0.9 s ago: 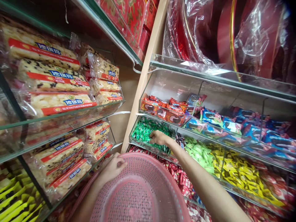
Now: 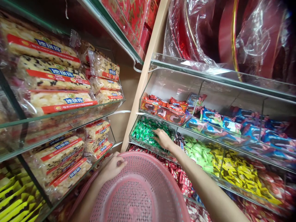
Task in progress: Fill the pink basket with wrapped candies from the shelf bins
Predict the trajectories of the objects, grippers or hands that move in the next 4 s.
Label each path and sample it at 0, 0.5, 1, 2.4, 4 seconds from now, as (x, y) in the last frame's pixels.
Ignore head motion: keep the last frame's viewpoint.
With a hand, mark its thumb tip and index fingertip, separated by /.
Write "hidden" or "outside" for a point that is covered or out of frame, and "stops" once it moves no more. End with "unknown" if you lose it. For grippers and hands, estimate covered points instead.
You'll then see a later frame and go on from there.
pink plastic basket: (131, 199) (131, 199) (131, 200) (131, 200) (132, 221)
right hand: (154, 137)/(151, 132) (151, 137)/(151, 130) (151, 140)/(150, 133) (152, 138)/(148, 131) outside

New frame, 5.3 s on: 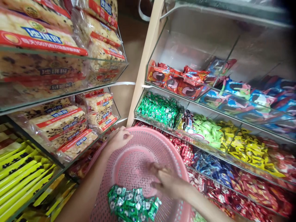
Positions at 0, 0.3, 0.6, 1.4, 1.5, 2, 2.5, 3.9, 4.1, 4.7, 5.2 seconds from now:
pink plastic basket: (136, 178) (137, 174) (137, 170) (137, 166) (137, 166) (137, 166) (137, 165) (137, 164) (136, 164) (137, 166) (137, 172)
green wrapped candy: hidden hidden hidden hidden hidden hidden hidden hidden hidden (155, 107) (133, 150)
right hand: (153, 184)/(146, 170) (162, 121)/(156, 118) (154, 117)/(155, 115) (154, 119)/(153, 118) (154, 119)/(153, 117) (160, 111)/(161, 108) (158, 112)/(160, 108) (154, 110)/(153, 108) (152, 111)/(151, 108) (152, 108)/(152, 105) (132, 153)/(132, 150)

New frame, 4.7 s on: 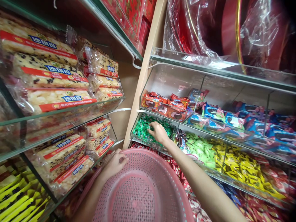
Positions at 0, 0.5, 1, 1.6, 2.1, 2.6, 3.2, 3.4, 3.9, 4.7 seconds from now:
pink plastic basket: (134, 196) (135, 205) (135, 207) (134, 204) (134, 204) (135, 201) (134, 198) (133, 196) stops
green wrapped candy: (151, 128) (130, 176) outside outside outside hidden hidden hidden hidden hidden
right hand: (148, 130)/(148, 126) (129, 180)/(129, 177) outside outside outside unknown

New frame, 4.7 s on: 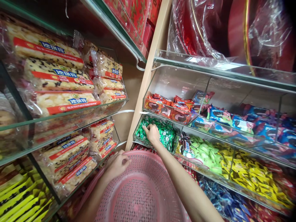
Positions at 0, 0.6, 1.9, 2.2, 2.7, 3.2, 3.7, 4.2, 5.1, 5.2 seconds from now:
pink plastic basket: (136, 199) (136, 199) (136, 199) (136, 199) (136, 199) (137, 213) (136, 217) (136, 214) (137, 205) (137, 204)
green wrapped candy: hidden hidden hidden (147, 127) (148, 124) (136, 176) outside hidden hidden hidden
right hand: (144, 127)/(146, 130) (144, 130)/(146, 128) (144, 129)/(145, 124) (145, 129)/(146, 124) (146, 126)/(148, 123) (138, 180)/(137, 174) outside unknown

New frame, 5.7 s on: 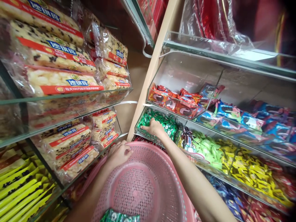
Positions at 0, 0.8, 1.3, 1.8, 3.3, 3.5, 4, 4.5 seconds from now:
pink plastic basket: (136, 190) (135, 187) (135, 184) (135, 183) (135, 179) stops
right hand: (140, 128)/(150, 123) (144, 127)/(148, 126) (146, 126)/(149, 126) (151, 125)/(151, 121) (147, 122)/(147, 123) stops

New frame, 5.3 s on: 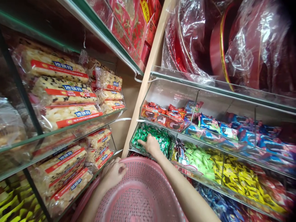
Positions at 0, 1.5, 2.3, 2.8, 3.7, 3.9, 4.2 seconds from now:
pink plastic basket: (131, 204) (131, 206) (133, 209) (133, 209) (133, 210) (133, 211) (132, 217)
green wrapped candy: hidden hidden hidden hidden (151, 133) (151, 134) (143, 161)
right hand: (139, 140)/(146, 139) (144, 138)/(145, 135) (143, 142)/(143, 139) (142, 142)/(144, 140) (149, 133)/(151, 132) (151, 132)/(154, 132) (144, 159)/(145, 155)

